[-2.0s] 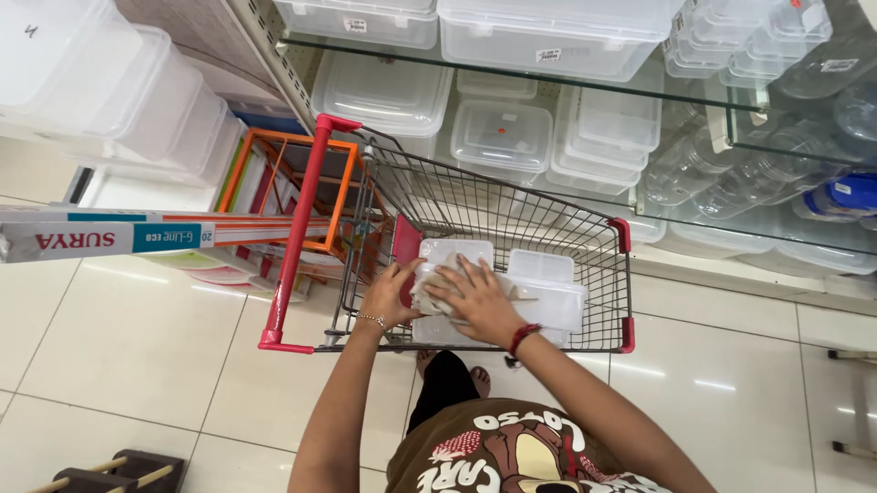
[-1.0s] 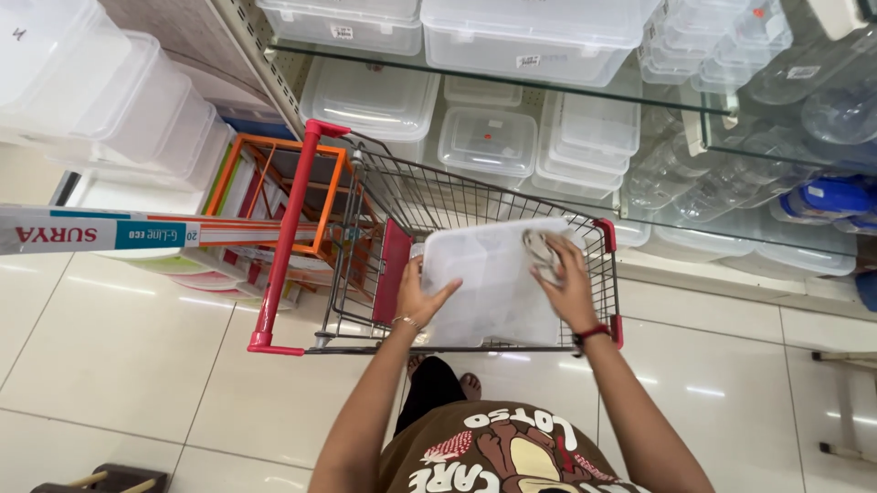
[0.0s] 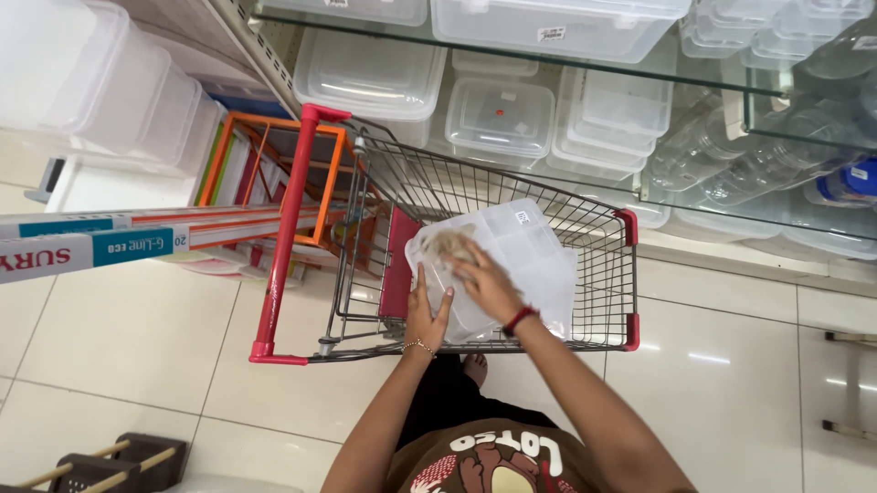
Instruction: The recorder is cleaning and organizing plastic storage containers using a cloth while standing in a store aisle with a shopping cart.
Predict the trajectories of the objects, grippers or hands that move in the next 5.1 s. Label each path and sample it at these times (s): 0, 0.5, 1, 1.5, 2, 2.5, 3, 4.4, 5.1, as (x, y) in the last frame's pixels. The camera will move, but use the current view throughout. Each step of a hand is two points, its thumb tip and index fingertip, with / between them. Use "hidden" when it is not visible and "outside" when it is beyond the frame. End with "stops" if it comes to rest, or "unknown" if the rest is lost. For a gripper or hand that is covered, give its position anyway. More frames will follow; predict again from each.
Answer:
grey-beige cleaning cloth: (449, 251) (574, 251) (528, 257) (449, 286) (558, 265) (518, 265) hidden hidden hidden
deep clear compartment box: (486, 267) (491, 270) (488, 271) (486, 267) (483, 273) (464, 271) (496, 291) outside outside
left hand: (450, 289)/(417, 267) (465, 300)/(426, 265) (450, 290)/(419, 266) (428, 287)/(413, 268) (454, 287)/(400, 268) (452, 301)/(405, 260) (489, 353)/(489, 293) unknown
right hand: (461, 279)/(441, 260) (565, 271)/(574, 236) (531, 289)/(529, 273) (461, 314)/(453, 282) (546, 288)/(558, 257) (514, 300)/(520, 264) (584, 267)/(539, 262) unknown

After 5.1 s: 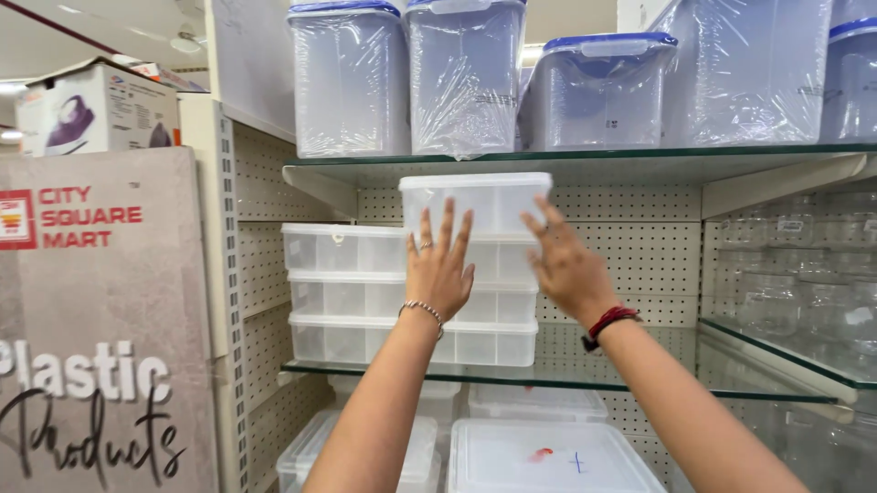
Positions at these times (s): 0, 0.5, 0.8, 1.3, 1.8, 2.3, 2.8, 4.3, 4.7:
left hand: (465, 266)/(475, 210) (475, 274)/(459, 228) (483, 266)/(460, 217) outside outside outside outside outside outside
right hand: (533, 246)/(530, 210) (498, 276)/(521, 214) (489, 268)/(520, 204) outside/(533, 474) outside outside outside outside outside

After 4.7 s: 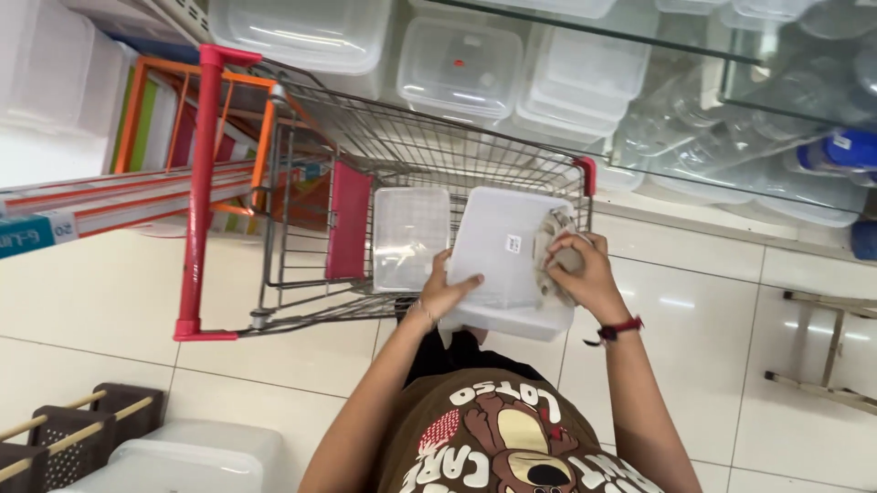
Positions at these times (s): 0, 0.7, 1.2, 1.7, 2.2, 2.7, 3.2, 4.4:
grey-beige cleaning cloth: (555, 251) (482, 307) (501, 299) (534, 281) (502, 270) (572, 235) (523, 325) (617, 281)
shallow clear divided box with price sticker: (514, 260) (540, 331) (543, 336) (541, 331) (542, 339) (528, 346) (541, 327) (592, 391)
left hand: (480, 277)/(448, 251) (469, 327)/(460, 294) (480, 311)/(475, 277) (484, 299)/(476, 268) (473, 301)/(470, 267) (462, 304)/(458, 276) (463, 291)/(461, 268) (529, 338)/(499, 256)
right hand: (551, 269)/(554, 252) (489, 335)/(489, 309) (500, 327)/(510, 296) (522, 312)/(541, 274) (500, 298)/(497, 262) (560, 260)/(568, 228) (500, 375)/(525, 322) (600, 306)/(599, 266)

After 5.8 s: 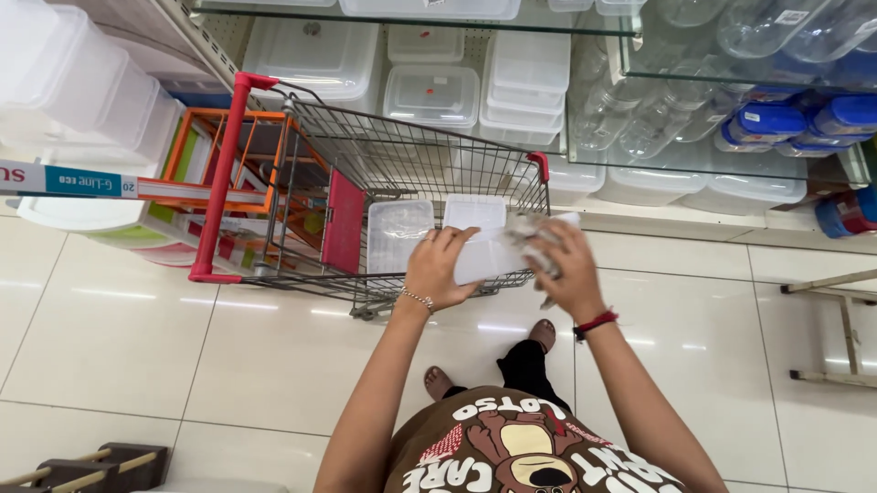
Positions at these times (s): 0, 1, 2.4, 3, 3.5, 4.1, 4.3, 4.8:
grey-beige cleaning cloth: (532, 238) (533, 233) (434, 235) (535, 214) (554, 231) (446, 256) (523, 241) (516, 254)
shallow clear divided box with price sticker: (507, 249) (497, 245) (506, 230) (482, 244) (487, 250) (494, 251) (479, 256) (471, 256)
left hand: (477, 280)/(472, 230) (476, 281)/(446, 243) (471, 272)/(453, 227) (458, 290)/(429, 247) (455, 285)/(438, 236) (453, 289)/(433, 246) (454, 289)/(432, 243) (438, 313)/(452, 298)
right hand: (533, 256)/(537, 235) (524, 251)/(531, 234) (445, 259)/(441, 247) (534, 226)/(536, 217) (570, 233)/(573, 226) (453, 278)/(457, 270) (524, 249)/(527, 245) (528, 248)/(525, 242)

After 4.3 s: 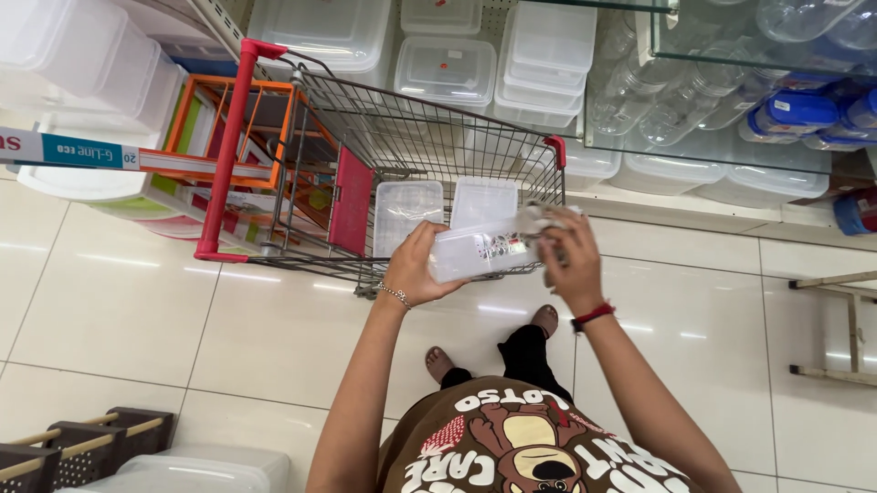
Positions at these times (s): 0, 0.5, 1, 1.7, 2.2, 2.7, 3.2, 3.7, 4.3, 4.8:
grey-beige cleaning cloth: (541, 231) (531, 243) (463, 277) (442, 210) (504, 210) (564, 249) (456, 284) (522, 221) (484, 235) (484, 235)
shallow clear divided box with price sticker: (496, 246) (484, 243) (486, 246) (486, 251) (481, 249) (494, 256) (498, 250) (462, 228) (420, 208) (499, 162)
left hand: (469, 279)/(447, 231) (447, 301)/(463, 286) (421, 283)/(410, 265) (421, 269)/(416, 251) (419, 265)/(415, 248) (427, 266)/(425, 253) (429, 266)/(426, 255) (415, 250)/(395, 243) (370, 241)/(356, 238) (406, 169)/(411, 161)
right hand: (543, 240)/(546, 236) (544, 238)/(541, 232) (471, 296)/(456, 293) (451, 230)/(425, 213) (503, 234)/(488, 209) (549, 267)/(558, 246) (465, 304)/(461, 291) (517, 243)/(514, 218) (505, 204)/(493, 210) (583, 161)/(568, 146)

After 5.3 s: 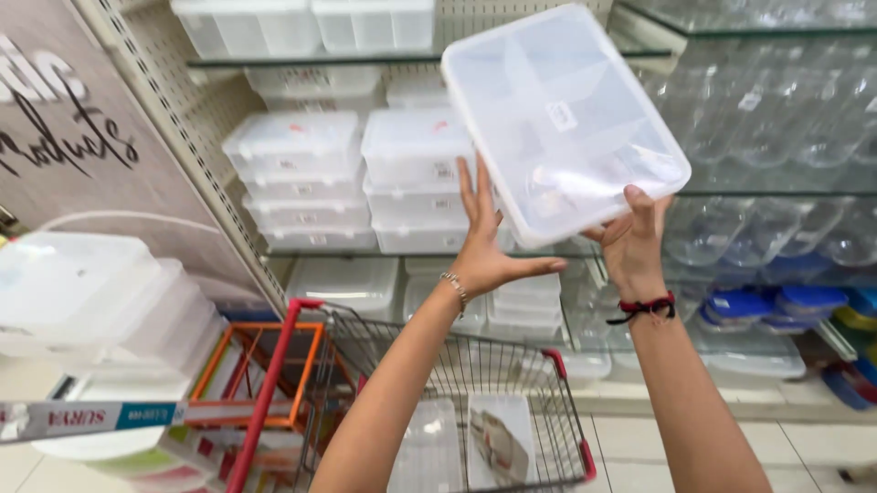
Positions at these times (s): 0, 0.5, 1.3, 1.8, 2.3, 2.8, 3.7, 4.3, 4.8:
grey-beige cleaning cloth: (499, 444) (499, 444) (499, 444) (499, 444) (499, 444) (508, 472) outside (535, 483) outside
shallow clear divided box with price sticker: (563, 120) (515, 23) outside outside hidden hidden hidden hidden hidden
shallow clear lidded box: (428, 446) (428, 446) (428, 446) (428, 446) (428, 446) (428, 446) (430, 460) (479, 421) (514, 447)
left hand: (561, 267)/(473, 151) (497, 68)/(447, 26) (465, 28)/(434, 47) (470, 71)/(461, 43) (449, 384)/(454, 361) outside outside (454, 464)/(440, 441) (480, 487)/(465, 449)
right hand: (632, 190)/(650, 154) (561, 41)/(591, 39) (522, 19)/(553, 7) (512, 49)/(524, 29) (497, 382)/(492, 368) outside/(494, 464) outside (540, 486)/(525, 457) outside/(556, 472)

